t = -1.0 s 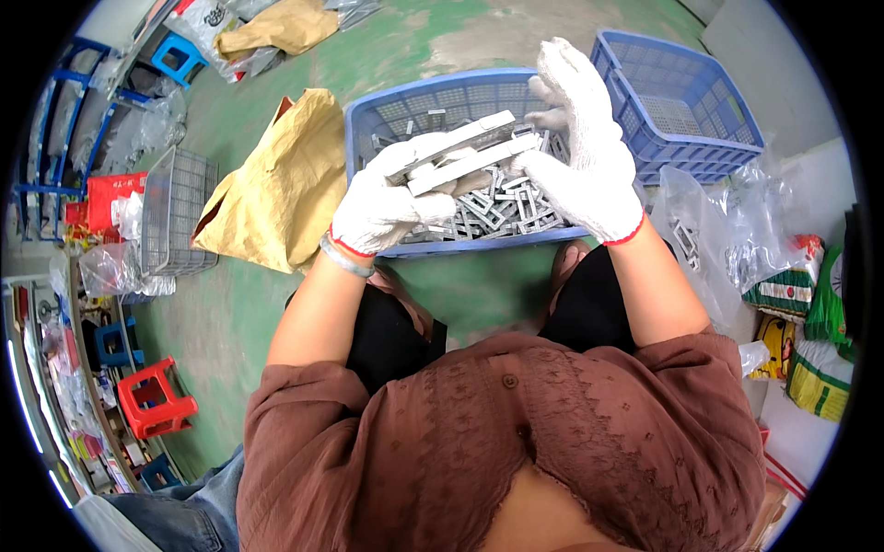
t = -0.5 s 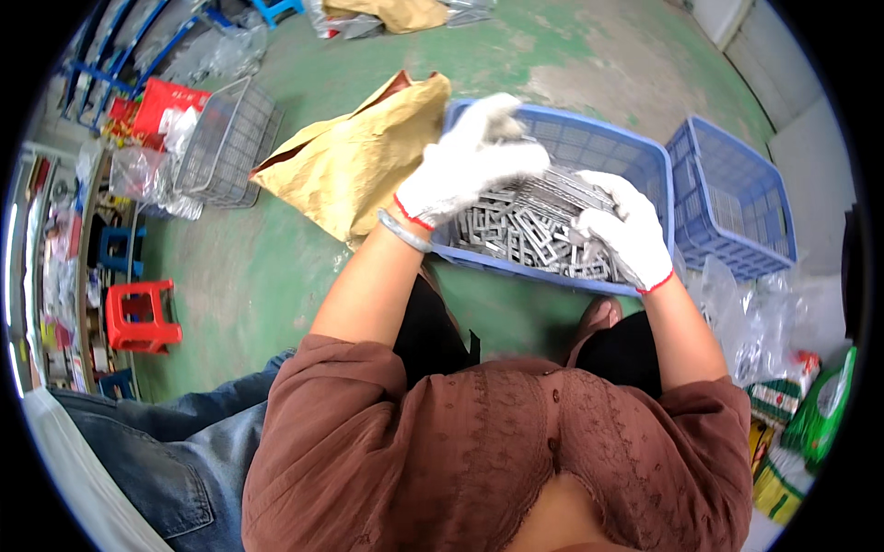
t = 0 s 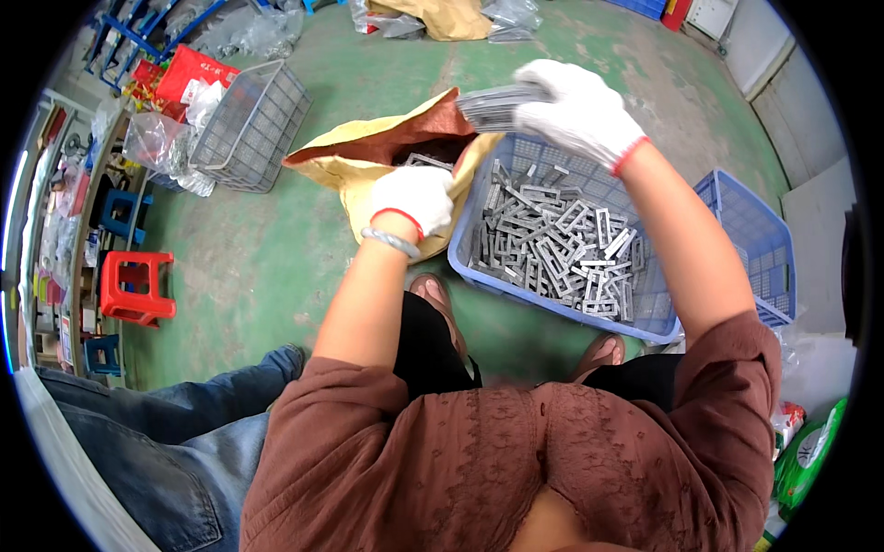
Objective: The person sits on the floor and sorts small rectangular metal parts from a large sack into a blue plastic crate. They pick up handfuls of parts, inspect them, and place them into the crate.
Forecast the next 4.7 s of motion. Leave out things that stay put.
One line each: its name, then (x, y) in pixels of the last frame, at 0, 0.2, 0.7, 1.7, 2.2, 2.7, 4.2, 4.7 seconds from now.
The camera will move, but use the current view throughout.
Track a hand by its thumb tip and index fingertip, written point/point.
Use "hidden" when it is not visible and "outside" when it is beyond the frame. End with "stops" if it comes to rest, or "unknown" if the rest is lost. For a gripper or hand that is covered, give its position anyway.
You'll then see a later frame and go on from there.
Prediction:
yellow woven sack: (387, 168) (384, 172) (409, 165) (411, 133) stops
stack of rectangular metal parts: (500, 106) (421, 134) hidden hidden hidden hidden hidden hidden
left hand: (441, 202)/(434, 196) (447, 210)/(438, 206) (406, 136)/(404, 124) (517, 186)/(505, 152) (522, 205)/(509, 175) (514, 211)/(503, 184) (507, 228)/(499, 202) (508, 231)/(499, 202)
right hand: (515, 116)/(517, 92) (440, 139)/(448, 123) (555, 137)/(556, 111) (556, 259)/(581, 248) (558, 257)/(578, 253) (559, 217)/(570, 230) (537, 211)/(546, 198) (540, 207)/(543, 195)

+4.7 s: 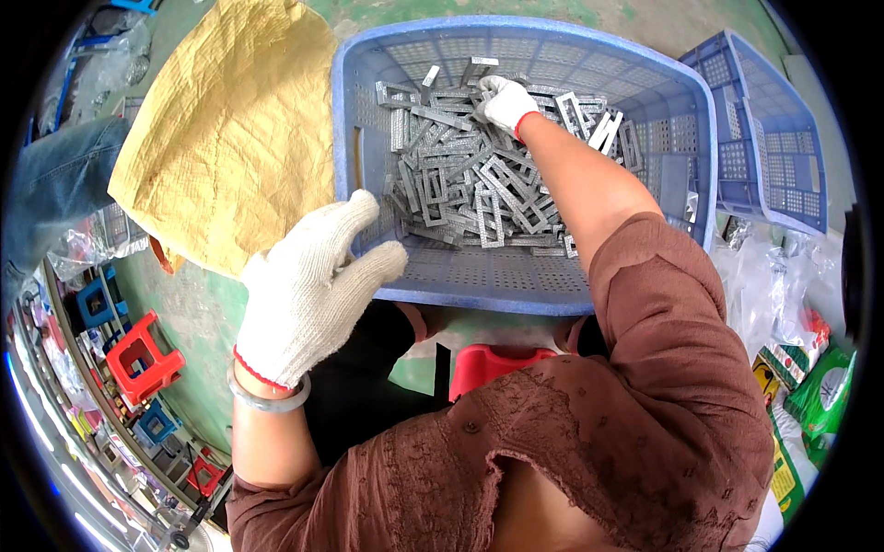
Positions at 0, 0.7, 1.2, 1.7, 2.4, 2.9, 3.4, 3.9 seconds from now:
handful of rectangular metal frames: (486, 108) (493, 114) (566, 182) (639, 387) (630, 406) (666, 405) (707, 426) (806, 393)
single rectangular metal frame: hidden hidden hidden (557, 343) (536, 360) (612, 361) (728, 406) (740, 322)
left hand: (394, 263)/(366, 210) (400, 266)/(371, 217) (427, 239)/(390, 183) (500, 366)/(520, 285) (433, 364)/(437, 304) (517, 374)/(538, 298) (677, 452)/(684, 367) (738, 326)/(731, 315)
right hand: (478, 110)/(478, 89) (486, 115)/(480, 105) (558, 157)/(539, 128) (629, 396)/(643, 339) (643, 413)/(668, 326) (679, 411)/(716, 329) (718, 436)/(767, 366) unknown

